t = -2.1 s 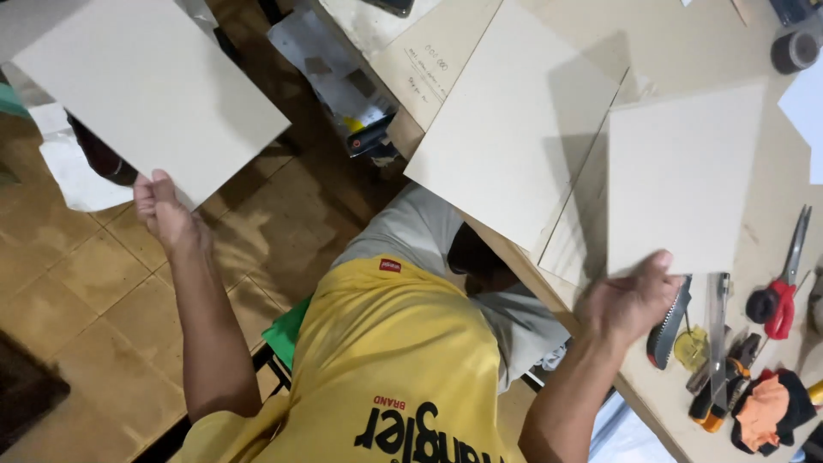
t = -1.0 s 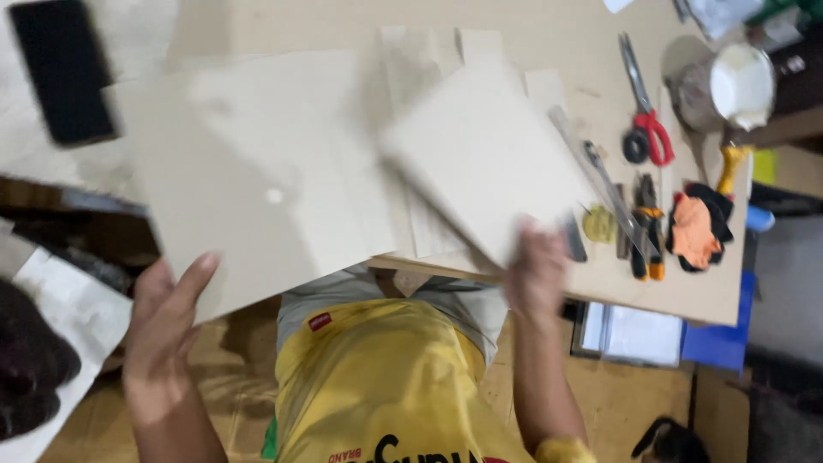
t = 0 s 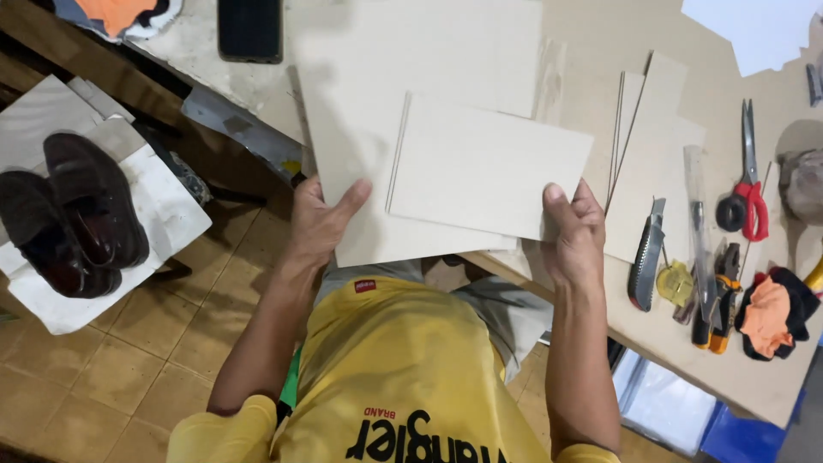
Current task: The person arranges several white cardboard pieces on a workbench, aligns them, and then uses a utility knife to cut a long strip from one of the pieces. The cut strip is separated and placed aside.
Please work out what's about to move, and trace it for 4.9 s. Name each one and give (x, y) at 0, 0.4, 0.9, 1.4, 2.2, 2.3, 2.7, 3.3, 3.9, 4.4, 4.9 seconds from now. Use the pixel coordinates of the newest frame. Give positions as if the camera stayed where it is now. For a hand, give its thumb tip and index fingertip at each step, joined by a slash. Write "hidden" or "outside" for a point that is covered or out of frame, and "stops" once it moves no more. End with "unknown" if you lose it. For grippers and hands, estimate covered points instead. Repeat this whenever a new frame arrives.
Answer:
large cardboard sheet: (386, 122) (426, 139) (427, 138) (430, 133) (448, 136) (451, 137) (466, 147) (410, 78) (379, 84) (399, 59) (398, 84)
large cardboard sheet: (476, 64) (525, 154) (522, 157) (536, 155) (561, 147) (558, 153) hidden hidden hidden hidden hidden
stack of smaller cardboard panels: (489, 167) (644, 143) (620, 165) (620, 165) (620, 165) (620, 165) (620, 165) (620, 165) (620, 165) (613, 158) (633, 157)
left hand: (374, 179)/(360, 184) (386, 175)/(382, 164) (379, 168)/(369, 171) (377, 170)/(362, 171) (396, 172)/(384, 151) (397, 174)/(383, 149) (410, 183)/(398, 140) (352, 114)/(302, 46) (351, 144)/(340, 108) (383, 138)/(362, 106) (372, 161)/(357, 128)
right hand: (552, 183)/(563, 166) (675, 190)/(710, 172) (532, 220)/(538, 218) (589, 237)/(558, 262) (556, 238)/(546, 206) (558, 236)/(547, 202) (538, 242)/(525, 216) (478, 136)/(481, 126) (462, 151)/(466, 130) (602, 204)/(683, 201) (674, 200)/(710, 203)

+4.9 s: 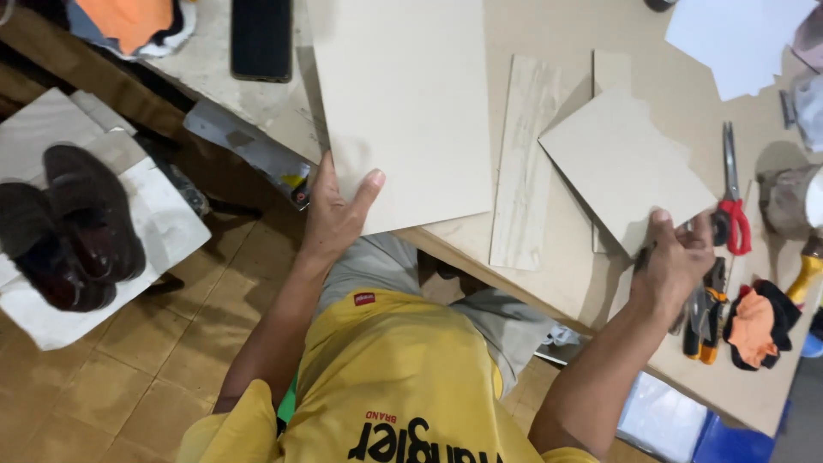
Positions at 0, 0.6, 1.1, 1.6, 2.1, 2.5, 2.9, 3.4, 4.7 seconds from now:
large cardboard sheet: (405, 103) (421, 103) (461, 114) (491, 124) (441, 86) (428, 94) (444, 94) (447, 96) (440, 87)
stack of smaller cardboard panels: (624, 174) (579, 173) (518, 207) (499, 193) (427, 116) (413, 128) (411, 133) (418, 127) (410, 126)
left hand: (380, 174)/(365, 143) (386, 177)/(383, 153) (394, 147)/(410, 142) (406, 205)/(427, 127) (349, 80)/(294, 16) (356, 134)/(315, 84) (364, 128)/(334, 88) (360, 130)/(318, 77) (358, 125)/(343, 96)
right hand: (663, 214)/(697, 217) (613, 229)/(618, 239) (592, 192)/(597, 208) (563, 166)/(562, 144) (498, 135)/(515, 120) (494, 152)/(548, 104) (467, 169)/(482, 144) (475, 170)/(494, 143) (492, 147)/(493, 139)

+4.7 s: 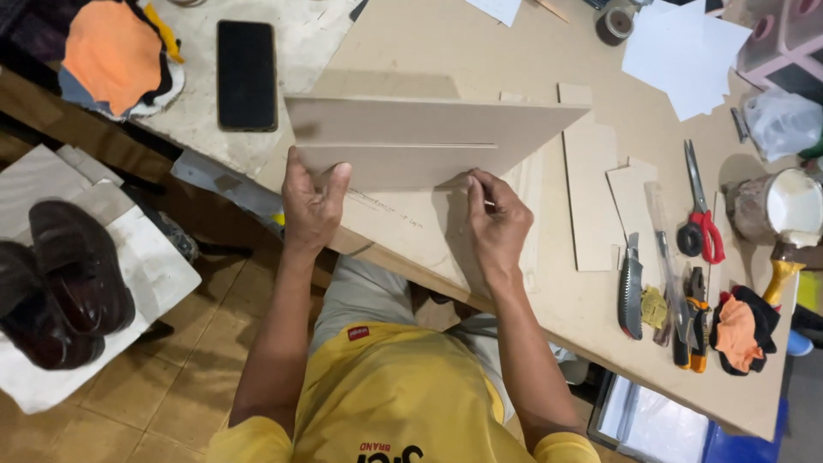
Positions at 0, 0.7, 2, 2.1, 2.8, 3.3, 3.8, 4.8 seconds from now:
large cardboard sheet: (418, 131) (418, 127) (407, 143) (409, 137) (422, 137) (425, 137) (417, 137) (443, 176)
stack of smaller cardboard panels: (392, 167) (392, 163) (385, 171) (385, 164) (396, 169) (399, 169) (389, 168) (414, 197)
left hand: (343, 171)/(327, 145) (348, 163)/(331, 146) (334, 168)/(314, 139) (332, 168)/(311, 139) (331, 170)/(282, 144) (328, 170)/(288, 143) (325, 168)/(289, 143) (364, 188)/(338, 148)
right hand: (471, 182)/(471, 174) (470, 182)/(471, 171) (451, 191)/(475, 171) (457, 192)/(480, 172) (452, 191)/(475, 174) (453, 191)/(476, 174) (457, 196)/(483, 181) (494, 229)/(509, 208)

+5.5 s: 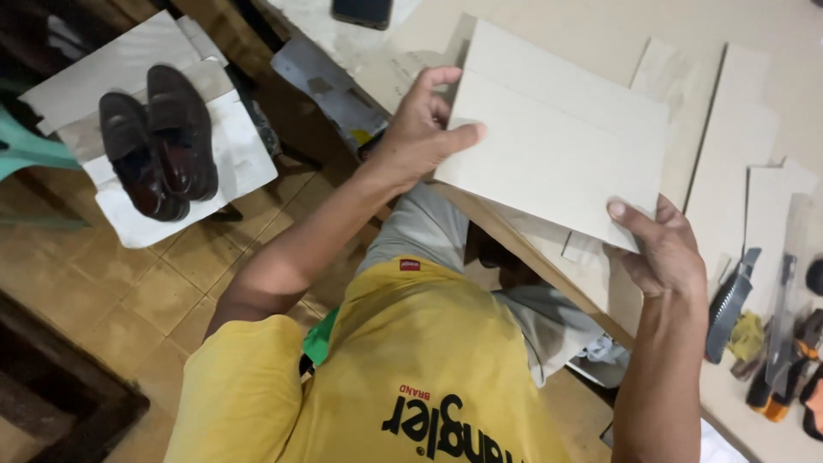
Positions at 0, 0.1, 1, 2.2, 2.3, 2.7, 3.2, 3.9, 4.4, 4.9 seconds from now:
large cardboard sheet: (556, 135) (555, 136) (502, 75) (537, 69) (536, 84) (548, 111) (562, 135) (578, 137) (586, 133) (530, 166)
stack of smaller cardboard panels: (527, 154) (525, 154) (486, 98) (492, 103) (491, 111) (510, 123) (532, 140) (551, 146) (557, 141) (510, 146)
left hand: (482, 133)/(458, 77) (484, 131)/(460, 74) (416, 92)/(408, 40) (434, 77)/(417, 5) (435, 79)/(424, 11) (460, 79)/(463, 25) (493, 81)/(508, 20) (508, 112)/(508, 47) (505, 107)/(515, 33) (511, 87)/(529, 46)
right hand: (611, 203)/(635, 190) (612, 204)/(641, 190) (573, 140)/(595, 127) (559, 203)/(593, 184) (553, 214)/(585, 195) (561, 216)/(580, 228) (588, 228)/(596, 212) (618, 241)/(653, 237) (615, 245)/(622, 253) (477, 296)/(471, 289)

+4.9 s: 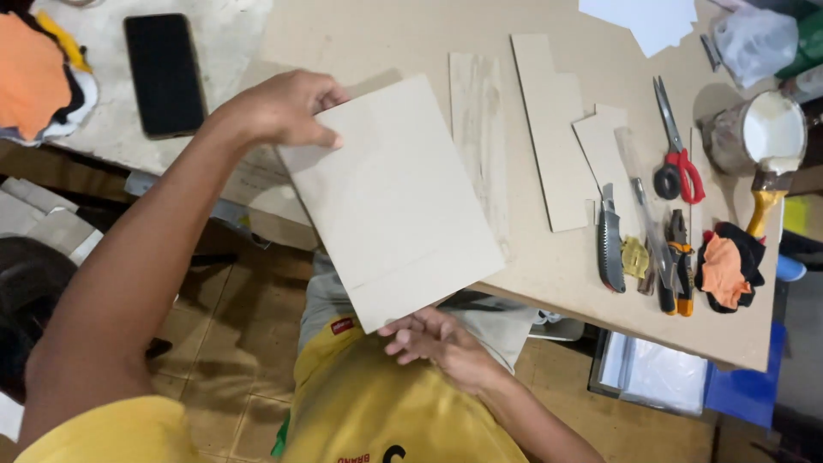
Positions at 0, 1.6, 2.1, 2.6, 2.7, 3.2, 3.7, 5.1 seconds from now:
large cardboard sheet: (392, 203) (443, 143) (449, 154) (435, 143) (433, 142) (418, 131) (420, 129) (433, 142)
stack of smaller cardboard panels: (366, 193) (424, 127) (426, 140) (414, 133) (413, 132) (402, 120) (403, 118) (410, 130)
left hand: (341, 145)/(344, 102) (414, 103)/(426, 87) (409, 67)/(415, 53) (350, 218)/(348, 184) (355, 223)/(353, 190) (356, 219)/(352, 185) (354, 214)/(348, 182) (433, 83)/(414, 59)
right hand: (401, 338)/(394, 332) (398, 217)/(410, 182) (414, 215)/(407, 184) (424, 214)/(404, 185) (426, 213)/(406, 185) (405, 188)/(410, 179) (448, 173)/(467, 155) (470, 176)/(482, 159)

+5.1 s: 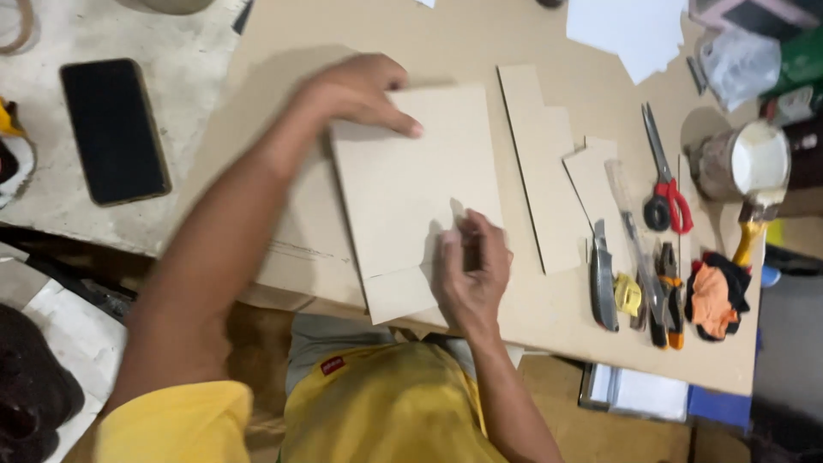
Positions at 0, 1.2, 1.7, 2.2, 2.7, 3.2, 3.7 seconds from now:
large cardboard sheet: (418, 199) (313, 233) (257, 211) (241, 182) (240, 186) (215, 185) (194, 188)
stack of smaller cardboard panels: (392, 186) (304, 245) (227, 245) (203, 258) (206, 252) (179, 258) (166, 261)
long cardboard strip: (536, 167) (526, 163) (485, 166) (394, 197) (406, 205) stops
short cardboard strip: (559, 139) (559, 139) (559, 139) (559, 139) (557, 171) (562, 174) (589, 175)
left hand: (415, 135)/(393, 106) (264, 259)/(230, 243) (170, 255)/(125, 237) (97, 304)/(102, 267) (101, 302)/(74, 243) (98, 305)/(28, 254) (78, 319)/(28, 272)
right hand: (459, 237)/(471, 218) (530, 239)/(547, 208) (542, 260)/(540, 240) (454, 288)/(452, 255) (547, 220)/(573, 214) (543, 217)/(592, 179) (568, 221)/(586, 207)

